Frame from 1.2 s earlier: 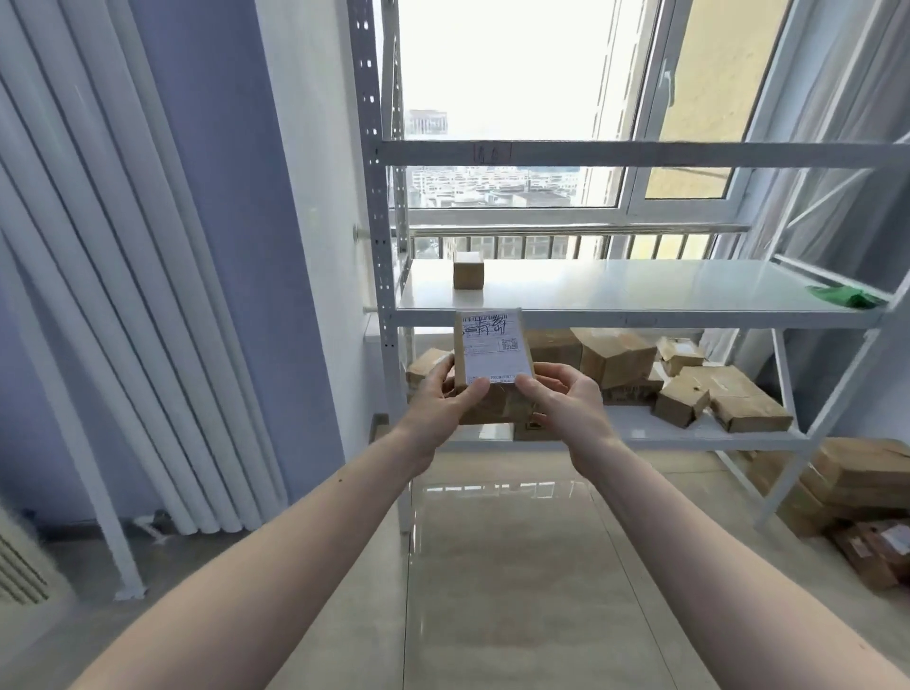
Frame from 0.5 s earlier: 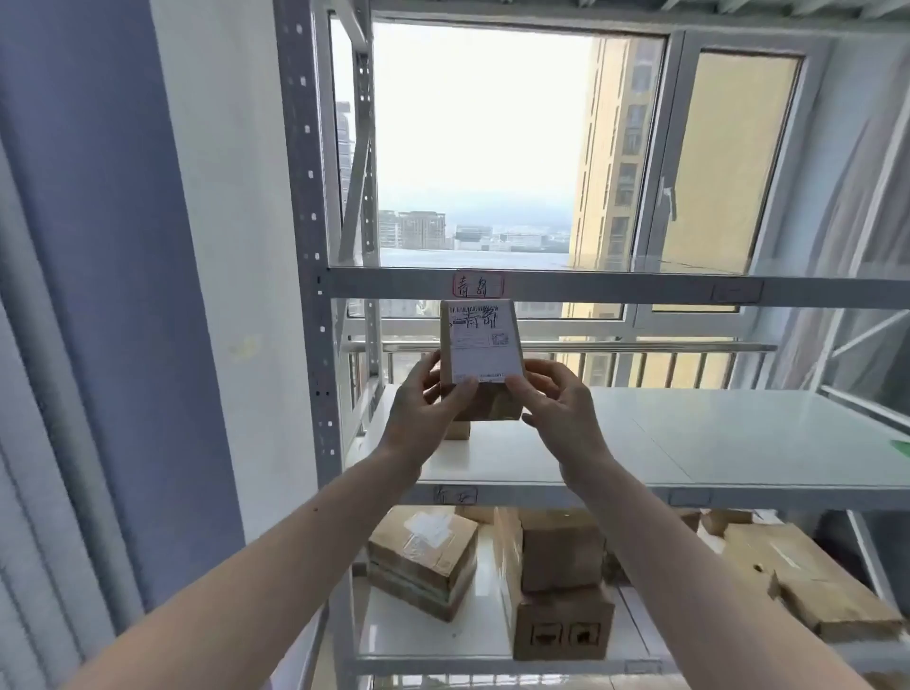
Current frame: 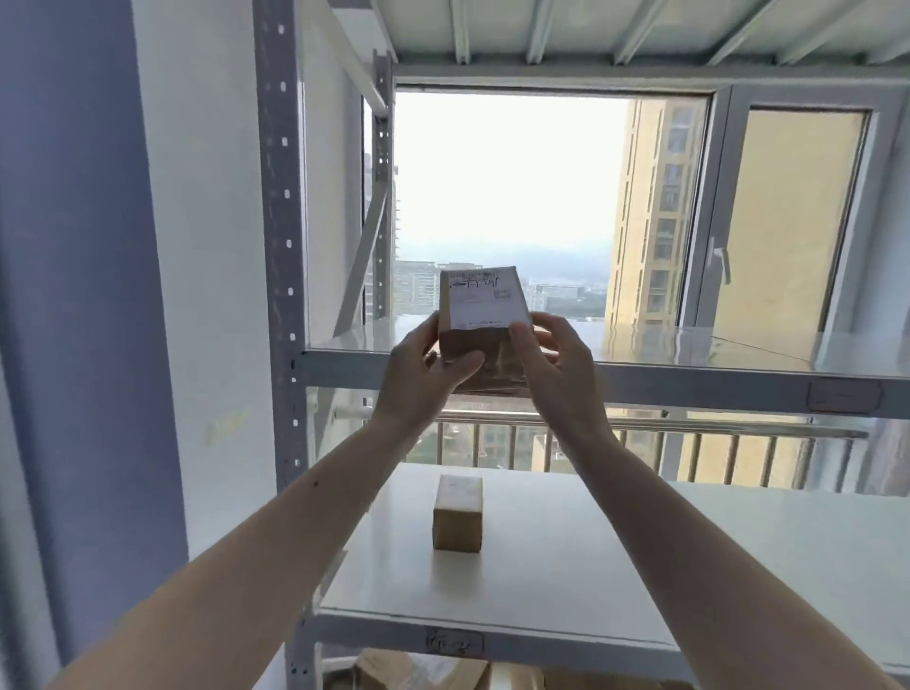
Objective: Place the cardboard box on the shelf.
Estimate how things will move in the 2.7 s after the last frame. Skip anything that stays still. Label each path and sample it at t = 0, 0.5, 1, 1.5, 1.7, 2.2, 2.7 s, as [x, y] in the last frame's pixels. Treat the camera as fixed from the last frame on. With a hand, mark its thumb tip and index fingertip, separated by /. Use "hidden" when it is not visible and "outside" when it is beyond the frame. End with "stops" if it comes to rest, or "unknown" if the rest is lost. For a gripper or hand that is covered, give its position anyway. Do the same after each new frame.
left hand: [479, 359]/[467, 315] [475, 328]/[462, 307] [477, 335]/[458, 314] [475, 330]/[459, 313] [476, 327]/[458, 314] [469, 329]/[454, 315] [468, 328]/[449, 315]
right hand: [520, 320]/[523, 311] [493, 333]/[511, 302] [489, 333]/[515, 308] [493, 329]/[512, 312] [492, 327]/[511, 313] [486, 320]/[500, 319] [489, 321]/[500, 312]

